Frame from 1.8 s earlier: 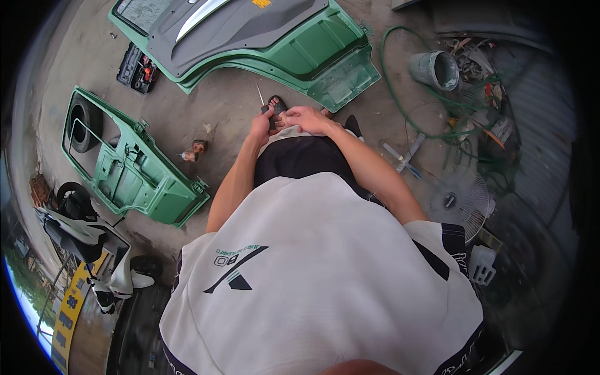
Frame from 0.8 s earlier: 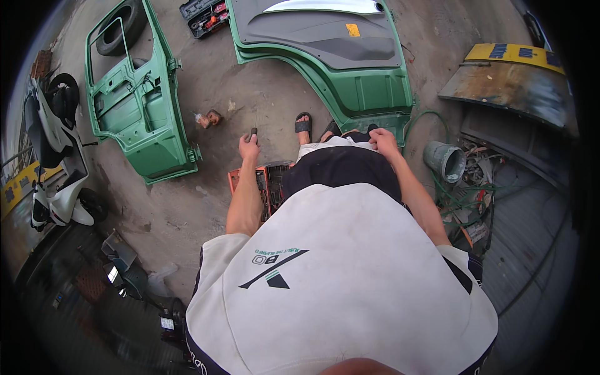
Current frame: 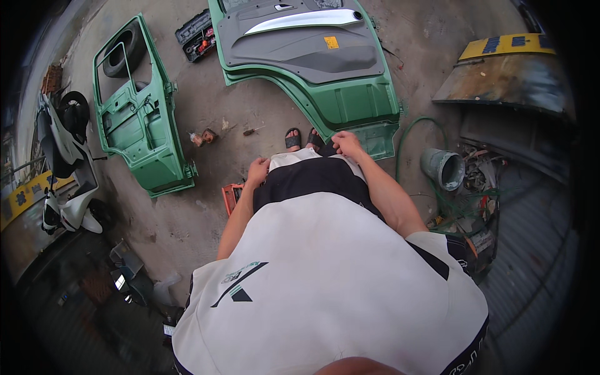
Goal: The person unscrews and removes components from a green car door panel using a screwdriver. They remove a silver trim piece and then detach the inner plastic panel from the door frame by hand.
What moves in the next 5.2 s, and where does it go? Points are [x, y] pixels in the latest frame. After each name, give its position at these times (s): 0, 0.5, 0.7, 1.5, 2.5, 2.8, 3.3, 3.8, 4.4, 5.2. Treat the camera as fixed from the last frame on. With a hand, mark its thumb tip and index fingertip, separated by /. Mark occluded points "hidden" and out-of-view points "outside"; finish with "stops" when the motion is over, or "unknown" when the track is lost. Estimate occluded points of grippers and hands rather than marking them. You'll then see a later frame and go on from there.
gray plastic inner door panel: [300, 39] [300, 39] [300, 39] [300, 39] [312, 28] [311, 31] [310, 26] [302, 40] [300, 38] [301, 35]
left hand: [269, 158]/[267, 159] [268, 152]/[267, 154] [262, 145]/[262, 147] [198, 82]/[198, 86] [297, 63]/[294, 63] [311, 66]/[306, 64] [315, 62]/[304, 60] [302, 53]/[296, 53] [215, 44]/[215, 56] [216, 42]/[214, 54]
right hand: [332, 137]/[332, 139] [346, 160]/[347, 160] [345, 155]/[346, 156] [275, 79]/[275, 84] [282, 104]/[283, 109] [290, 99]/[287, 103] [320, 91]/[314, 99] [328, 84]/[323, 93] [330, 82]/[329, 92] [337, 86]/[334, 95]

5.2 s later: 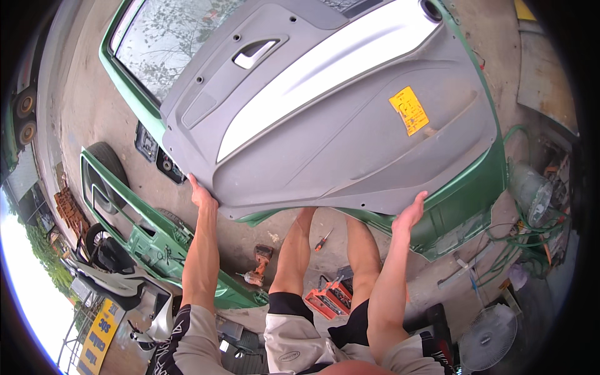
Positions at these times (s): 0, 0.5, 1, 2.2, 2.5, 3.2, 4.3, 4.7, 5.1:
gray plastic inner door panel: [330, 111] [332, 105] [328, 103] [306, 110] [303, 112] [297, 107] [292, 116] [285, 115] [275, 119]
left hand: [189, 173]/[202, 180] [191, 175]/[204, 179] [185, 185]/[202, 185] [284, 198]/[305, 186] [288, 199]/[310, 189] [297, 193]/[316, 183] [289, 196]/[312, 192] [256, 210]/[281, 199] [251, 212]/[268, 195]
right hand: [425, 191]/[417, 190] [472, 175]/[460, 173] [468, 175]/[456, 172] [455, 91]/[467, 89] outside outside/[327, 7] [301, 1]/outside [291, 0]/outside [267, 62]/[271, 41]

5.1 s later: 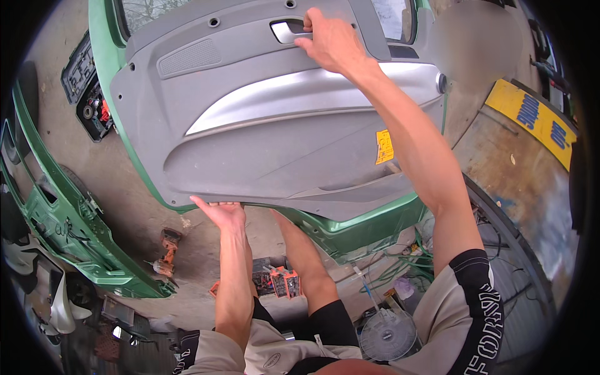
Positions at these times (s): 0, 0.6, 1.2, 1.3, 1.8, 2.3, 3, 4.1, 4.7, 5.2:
gray plastic inner door panel: [277, 108] [281, 117] [281, 111] [279, 109] [278, 113] [280, 106] [289, 106] [305, 161] [300, 154] [314, 155]
left hand: [192, 199]/[211, 180] [196, 205]/[208, 181] [187, 188]/[209, 164] [190, 195]/[212, 167] [194, 205]/[216, 171] [187, 200]/[210, 167] [212, 197]/[237, 169] [216, 238]/[238, 216] [210, 217]/[230, 204] [226, 224]/[237, 220]
right hand: [298, 44]/[312, 26] [290, 30]/[307, 36] [303, 39]/[302, 39] [301, 37]/[301, 36] [319, 28]/[320, 24] [368, 15]/[375, 35] [402, 18]/[406, 37] [444, 109]/[437, 126] [391, 88]/[394, 102] [334, 200]/[351, 189]

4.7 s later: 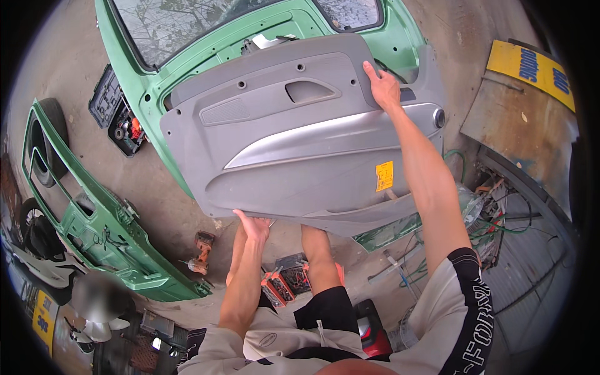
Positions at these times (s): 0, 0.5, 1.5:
gray plastic inner door panel: [302, 141] [317, 142] [389, 235]
left hand: [232, 208]/[250, 198] [246, 213]/[258, 211] [341, 265]/[330, 261]
right hand: [365, 65]/[376, 79] [334, 172]/[348, 160] [295, 315]/[292, 311]

